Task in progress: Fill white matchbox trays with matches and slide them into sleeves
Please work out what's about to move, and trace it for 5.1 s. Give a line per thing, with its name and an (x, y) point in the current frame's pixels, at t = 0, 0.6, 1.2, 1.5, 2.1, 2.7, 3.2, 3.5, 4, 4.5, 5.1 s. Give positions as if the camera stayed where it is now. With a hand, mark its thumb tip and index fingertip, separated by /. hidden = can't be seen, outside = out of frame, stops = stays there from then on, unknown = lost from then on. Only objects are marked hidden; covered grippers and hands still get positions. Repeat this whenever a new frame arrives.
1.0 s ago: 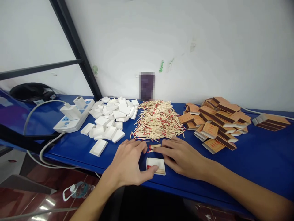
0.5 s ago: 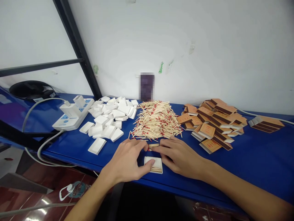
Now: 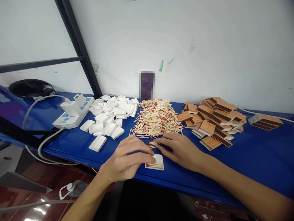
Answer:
small bunch of red-tipped matches: (154, 145) (157, 151) stops
left hand: (142, 155)/(155, 164) (140, 138)/(143, 138) (140, 140)/(142, 138) (141, 140)/(142, 137) (140, 140)/(142, 141) (140, 140)/(141, 141) (146, 142)/(148, 144) (145, 142)/(148, 141) (145, 142)/(149, 142) (147, 143)/(152, 144) (145, 144)/(153, 145)
right hand: (159, 146)/(153, 144) (163, 145)/(157, 144) (164, 142)/(153, 139) (164, 143)/(152, 139) (161, 145)/(151, 140) (162, 149)/(152, 143) (163, 148)/(155, 146) (163, 149)/(157, 149) (162, 152)/(154, 149) (161, 148)/(156, 144) (161, 151)/(156, 145)

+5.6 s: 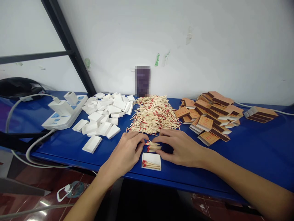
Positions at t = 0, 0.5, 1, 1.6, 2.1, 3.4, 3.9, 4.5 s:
white matchbox tray: (151, 161) (151, 161) (151, 161) (150, 158) (152, 158) (153, 157) (151, 155) (150, 156)
small bunch of red-tipped matches: (153, 147) (154, 146) (157, 147) (160, 148) (158, 152) (156, 155) hidden hidden
few loose red-tipped matches: hidden hidden hidden hidden hidden (163, 161) (163, 161) (165, 146)
left hand: (143, 142)/(149, 141) (146, 142)/(150, 141) (157, 171)/(154, 147) (157, 171)/(151, 147) (159, 173)/(152, 150) (153, 155)/(157, 155) (154, 154)/(156, 155) (146, 141)/(152, 133)
right hand: (157, 150)/(153, 145) (158, 147)/(153, 145) (161, 149)/(161, 148) (164, 151)/(164, 149) (157, 157)/(158, 155) (169, 148)/(168, 149) (164, 169)/(173, 163) (170, 148)/(171, 150)

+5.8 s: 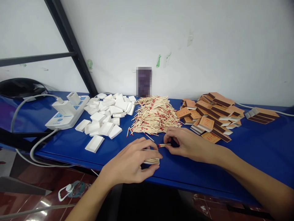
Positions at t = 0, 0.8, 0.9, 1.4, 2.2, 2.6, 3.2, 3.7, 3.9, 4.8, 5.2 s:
white matchbox tray: (151, 157) (151, 157) (151, 156) (150, 156) (154, 158) (154, 158) (156, 160) stops
few loose red-tipped matches: (164, 145) (169, 149) (168, 149) (155, 153) (157, 154) hidden hidden hidden hidden hidden hidden
left hand: (157, 166)/(163, 160) (158, 165)/(163, 151) (158, 165)/(162, 149) (153, 165)/(153, 148) (158, 165)/(155, 157) (157, 165)/(156, 159) (154, 152)/(156, 145) (136, 136)/(143, 131) (139, 139)/(147, 134) (141, 144)/(151, 144) (141, 144)/(152, 140)
right hand: (167, 146)/(167, 146) (174, 152)/(174, 152) (174, 153)/(173, 152) (162, 157)/(164, 156) (159, 154)/(163, 158) (160, 156)/(165, 157) (163, 140)/(159, 143) (165, 140)/(154, 141) (164, 141)/(155, 142) (167, 141)/(156, 140) (164, 140)/(159, 143)

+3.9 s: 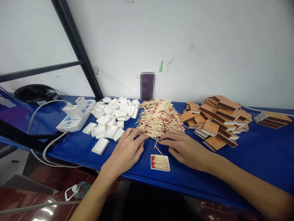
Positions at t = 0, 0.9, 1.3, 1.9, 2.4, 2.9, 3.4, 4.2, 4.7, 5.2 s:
left hand: (142, 142)/(150, 137) (144, 147)/(154, 147) (144, 147)/(156, 144) (147, 147)/(155, 140) (144, 148)/(155, 147) (144, 149)/(159, 151) (144, 149)/(158, 150) (146, 150)/(157, 149) (146, 149)/(162, 149) (145, 146)/(145, 143)
right hand: (167, 145)/(158, 146) (170, 145)/(159, 143) (167, 144)/(162, 147) (165, 143)/(163, 146) (164, 144)/(162, 147) (162, 146)/(161, 149) (167, 146)/(160, 148) (168, 151)/(170, 155) (164, 145)/(164, 147) (170, 139)/(166, 137)

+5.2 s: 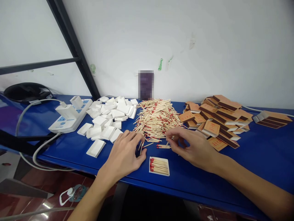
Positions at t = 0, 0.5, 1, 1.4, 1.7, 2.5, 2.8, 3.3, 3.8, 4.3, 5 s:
small bunch of red-tipped matches: (163, 147) (163, 146) (162, 146) (162, 146) (162, 147) (164, 152) (163, 152) (158, 151) stops
left hand: (144, 147)/(144, 145) (140, 146)/(146, 142) (139, 144)/(147, 143) (140, 144)/(145, 146) (138, 148)/(143, 149) (146, 148)/(147, 151) (148, 147)/(149, 150) (144, 143)/(150, 140) (139, 142)/(135, 151) (137, 147)/(139, 150) (146, 147)/(149, 145)
right hand: (170, 140)/(166, 139) (166, 149)/(157, 145) (173, 151)/(165, 149) (174, 153)/(171, 152) (169, 152)/(169, 155) (169, 152)/(172, 155) (166, 154)/(167, 158) (160, 153)/(158, 153) (163, 149)/(154, 147) (166, 142)/(160, 144) (168, 141)/(169, 145)

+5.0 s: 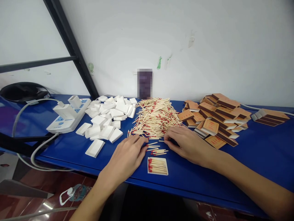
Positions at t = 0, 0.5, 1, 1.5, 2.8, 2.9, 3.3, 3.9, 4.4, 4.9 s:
left hand: (145, 146)/(148, 144) (145, 147)/(152, 148) (147, 149)/(150, 147) (149, 147)/(151, 148) (146, 146)/(152, 146) (145, 147)/(152, 146) (148, 147)/(152, 147) (152, 149)/(153, 148) (152, 149)/(152, 146) (150, 148)/(149, 150)
right hand: (167, 140)/(168, 144) (166, 140)/(161, 141) (161, 150)/(156, 151) (163, 154)/(163, 154) (168, 147)/(167, 148) (167, 146)/(166, 148) (162, 149)/(158, 147) (158, 148)/(153, 149) stops

